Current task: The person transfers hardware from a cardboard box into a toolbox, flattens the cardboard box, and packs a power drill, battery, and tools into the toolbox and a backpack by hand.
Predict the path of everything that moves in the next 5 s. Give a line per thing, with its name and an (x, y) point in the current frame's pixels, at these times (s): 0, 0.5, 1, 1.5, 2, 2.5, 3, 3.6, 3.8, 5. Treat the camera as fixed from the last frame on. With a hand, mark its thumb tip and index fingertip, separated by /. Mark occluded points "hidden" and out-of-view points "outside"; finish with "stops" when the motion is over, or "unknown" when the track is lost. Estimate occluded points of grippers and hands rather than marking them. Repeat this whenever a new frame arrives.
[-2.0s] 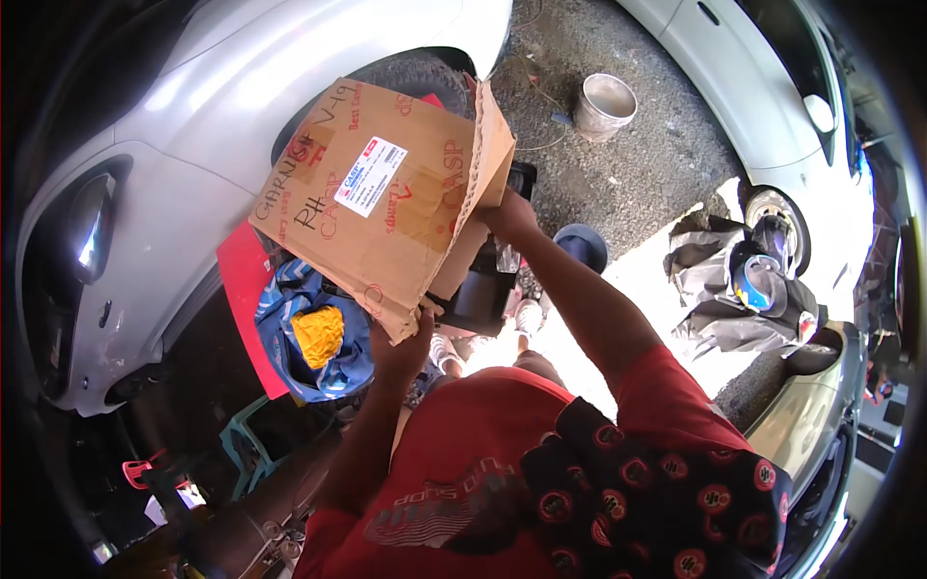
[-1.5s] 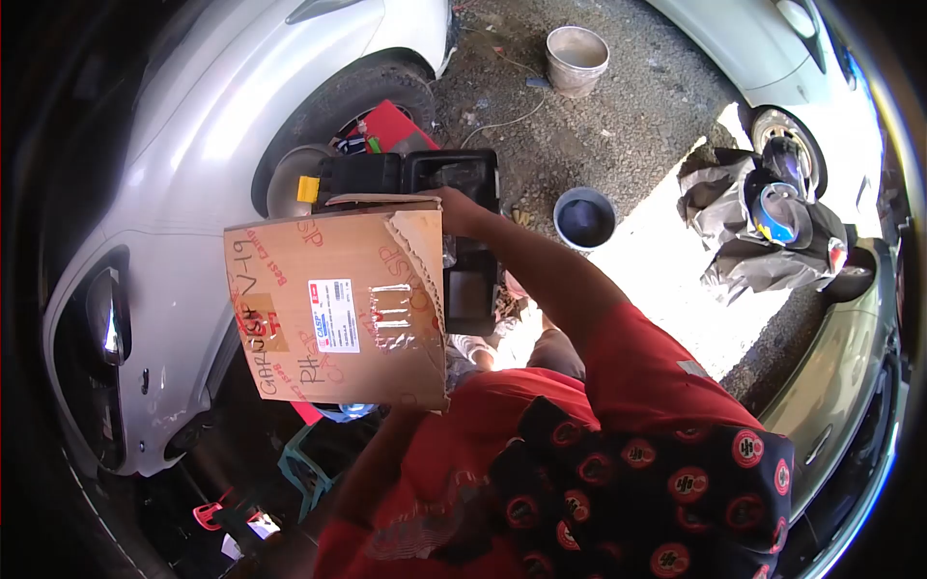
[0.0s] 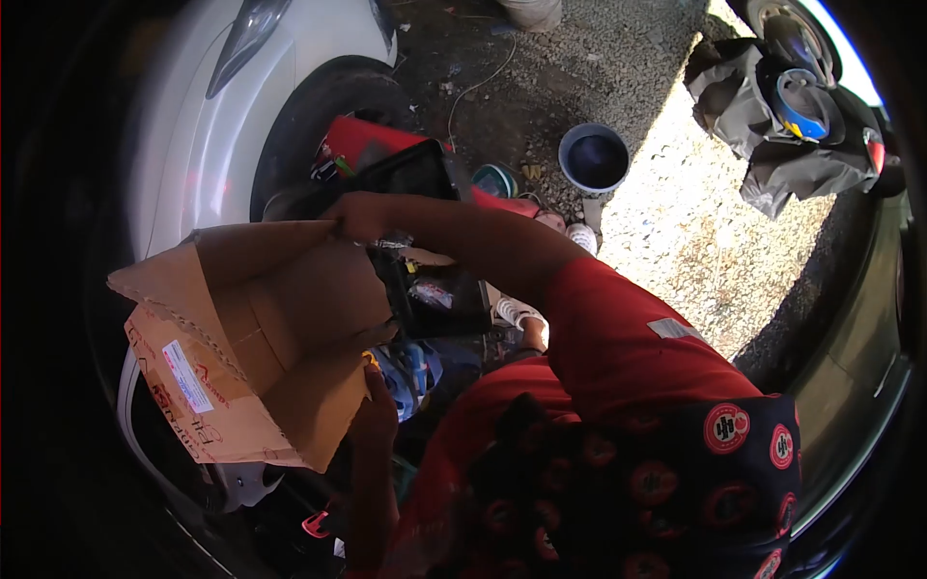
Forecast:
brown cardboard box: (249, 342) (265, 337) (301, 416) (305, 440) (288, 543) (320, 515) (357, 400) (337, 356) (338, 375) (363, 500)
round tan disc: hidden (425, 257) (372, 266) (329, 344) (352, 426) (253, 499) hidden hidden hidden hidden
small clear plastic packet: hidden hidden (448, 268) (395, 340) (365, 403) hidden hidden hidden hidden (414, 339)
left hand: (376, 370)/(358, 356) (286, 405)/(298, 394) (330, 457)/(332, 447) (353, 492)/(342, 484) (330, 566)/(343, 564) (357, 546)/(350, 541) (338, 518)/(355, 521) (331, 507)/(347, 506) (325, 505)/(342, 508) (358, 520)/(363, 522)
right hand: (333, 239)/(319, 234) (401, 261)/(407, 240) (405, 244)/(391, 232) (351, 314)/(342, 302) (338, 417)/(338, 408) (299, 506)/(299, 505) (384, 434)/(388, 427) (385, 404)/(388, 398) (362, 413)/(364, 406) (378, 318)/(372, 306)

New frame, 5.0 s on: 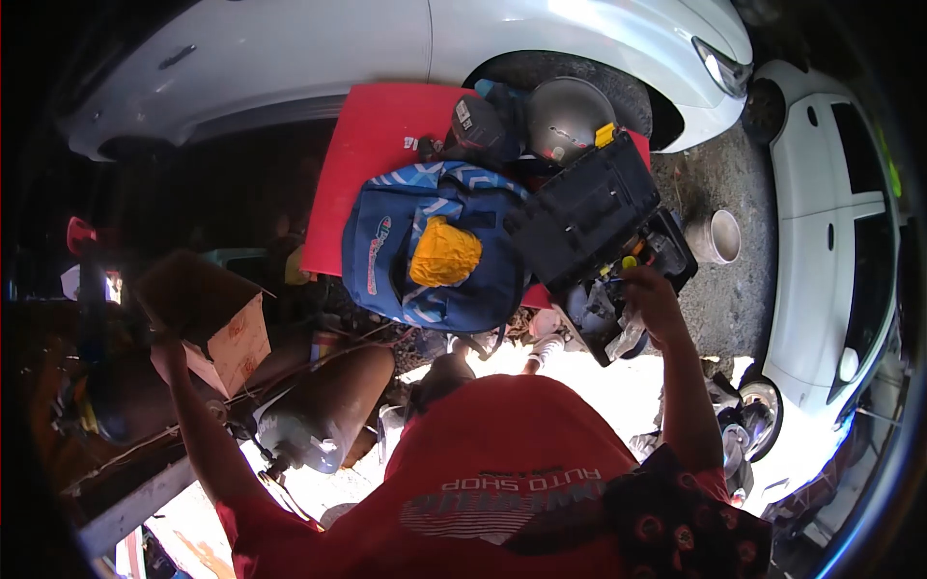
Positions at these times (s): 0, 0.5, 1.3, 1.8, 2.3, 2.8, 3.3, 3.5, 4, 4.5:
brown cardboard box: (206, 318) (237, 325) (201, 286) (341, 314) stops
small clear plastic packet: (627, 333) (608, 306) (622, 302) (598, 299) (440, 272) (261, 303) hidden hidden hidden hidden
black battery pack with white label: (475, 123) (475, 123) (475, 123) (475, 123) (475, 123) (475, 123) (475, 123) (475, 123) (479, 120) (457, 116)
left hand: (167, 328)/(165, 333) (199, 328)/(198, 334) (165, 314)/(170, 321) (259, 347)/(262, 352) (286, 317)/(286, 312) (254, 322)/(246, 320) (493, 239)/(476, 209) (521, 226)/(503, 203) (508, 146)/(464, 101) (473, 120)/(460, 132)
right hand: (628, 291)/(622, 275) (634, 278)/(629, 260) (634, 269)/(629, 256) (606, 254)/(601, 244) (449, 246)/(444, 227) (476, 304)/(474, 262) (541, 325)/(552, 295) (586, 353)/(602, 328) (627, 393)/(642, 375) (629, 411)/(644, 394)

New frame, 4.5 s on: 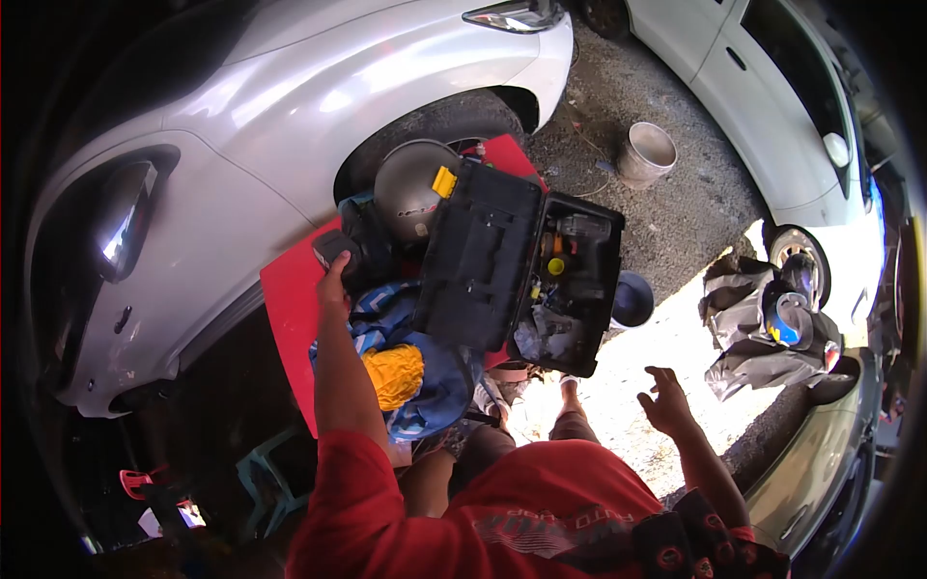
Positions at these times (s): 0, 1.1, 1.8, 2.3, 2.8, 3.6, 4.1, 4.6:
red and black cordless impact wrench: hidden (442, 388) hidden hidden hidden hidden (644, 300) (690, 323)
black battery pack with white label: (336, 253) (387, 422) (506, 507) outside outside (517, 555) (452, 471) (577, 309)
left hand: (340, 255)/(343, 267) (329, 525)/(358, 357) (548, 560)/(450, 492) outside outside/(493, 568) (503, 524)/(470, 470) (426, 448)/(413, 424) (563, 333)/(538, 295)
right hand: (641, 397)/(648, 371) (485, 456)/(473, 384) (587, 509)/(488, 445) outside/(442, 538) outside/(493, 557) (566, 524)/(498, 476) (710, 373)/(657, 285) (731, 334)/(727, 278)

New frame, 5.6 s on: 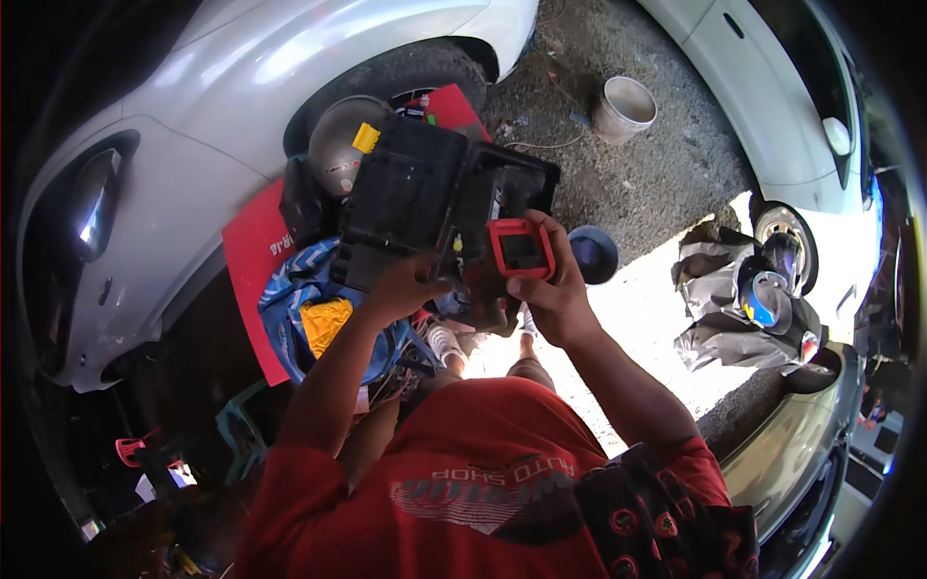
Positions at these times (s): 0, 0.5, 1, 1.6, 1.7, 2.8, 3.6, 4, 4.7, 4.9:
red and black cordless impact wrench: (507, 268) (556, 285) (548, 271) (472, 232) (474, 226) (467, 225) (500, 213) (483, 230) (485, 268) (485, 274)
black battery pack with white label: (501, 203) (481, 206) (415, 251) (357, 354) (360, 356) (344, 344) (357, 342) (349, 352) (456, 215) (503, 175)
left hand: (447, 288)/(436, 256) (474, 238)/(493, 169) (423, 309)/(403, 223) (391, 387)/(353, 317) (390, 391)/(355, 321) (373, 388)/(336, 316) (376, 386)/(344, 311) (368, 390)/(334, 315) (450, 259)/(436, 163) (485, 213)/(494, 137)
right hand: (517, 282)/(534, 216) (604, 261)/(607, 216) (563, 197)/(574, 201) (462, 241)/(507, 211) (460, 241)/(493, 204) (466, 276)/(466, 243) (452, 280)/(454, 249) (445, 295)/(450, 259) (508, 262)/(517, 232) (509, 267)/(511, 243)

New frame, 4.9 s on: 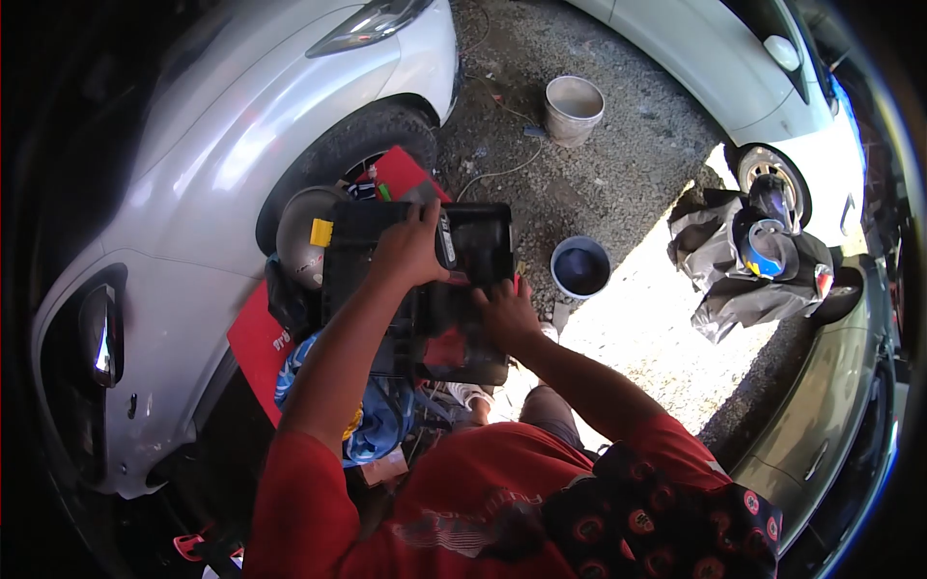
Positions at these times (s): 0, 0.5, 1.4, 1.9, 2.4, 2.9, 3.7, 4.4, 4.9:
black toolbox with yellow latch: (423, 289) (423, 289) (425, 292) (444, 296) (417, 292) stops
red and black cordless impact wrench: (461, 333) (458, 332) (442, 320) (446, 331) (447, 330) (458, 314) (629, 369) (600, 348) (464, 321)
black cordless power tool: hidden hidden hidden hidden hidden hidden (484, 298) (467, 246) (480, 245)
left hand: (441, 278)/(428, 202) (461, 263)/(434, 205) (364, 366)/(346, 356) (407, 367)/(388, 342) (363, 368)/(345, 346) (431, 377)/(414, 342) (476, 306)/(491, 277) (459, 241)/(454, 225) (476, 256)/(472, 205)
right hand: (485, 317)/(481, 293) (476, 316)/(480, 295) (429, 364)/(421, 339) (530, 344)/(534, 322) (467, 343)/(461, 317) (449, 311)/(461, 299) (629, 357)/(623, 344) (595, 338)/(583, 321) (447, 293)/(483, 295)

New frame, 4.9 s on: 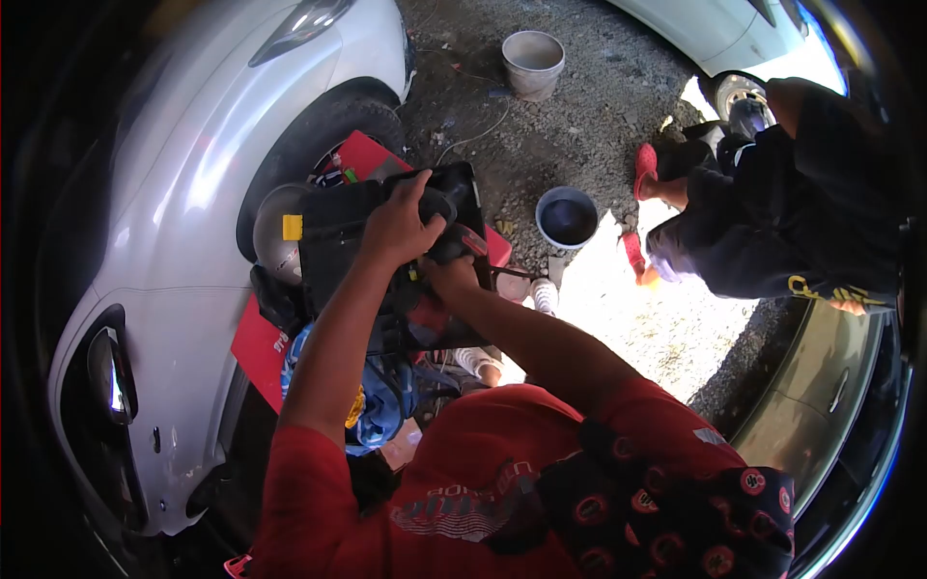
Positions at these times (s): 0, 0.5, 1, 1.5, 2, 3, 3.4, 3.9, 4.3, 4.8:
black battery pack with white label: (412, 207) (412, 207) (412, 207) (412, 207) (429, 206) (427, 213) (427, 213) (433, 203) (341, 282) (347, 440)
black cordless power tool: (439, 206) (433, 201) (418, 226) (439, 295) (533, 294) (515, 299) (494, 307) (518, 328) (527, 303) (415, 381)
left hand: (437, 217)/(425, 167) (445, 228)/(413, 181) (431, 277)/(386, 237) (416, 321)/(410, 309) (407, 231)/(396, 217) (402, 251)/(392, 243) (394, 302)/(381, 283) (434, 225)/(413, 211) (327, 301)/(338, 289) (325, 455)/(345, 441)
right hand: (421, 261)/(461, 258) (421, 258)/(459, 255) (440, 278)/(461, 255) (476, 272)/(476, 260) (553, 278)/(553, 267) (534, 287)/(540, 274) (507, 294)/(519, 280) (534, 316)/(543, 304) (539, 290)/(545, 285) (421, 360)/(411, 347)

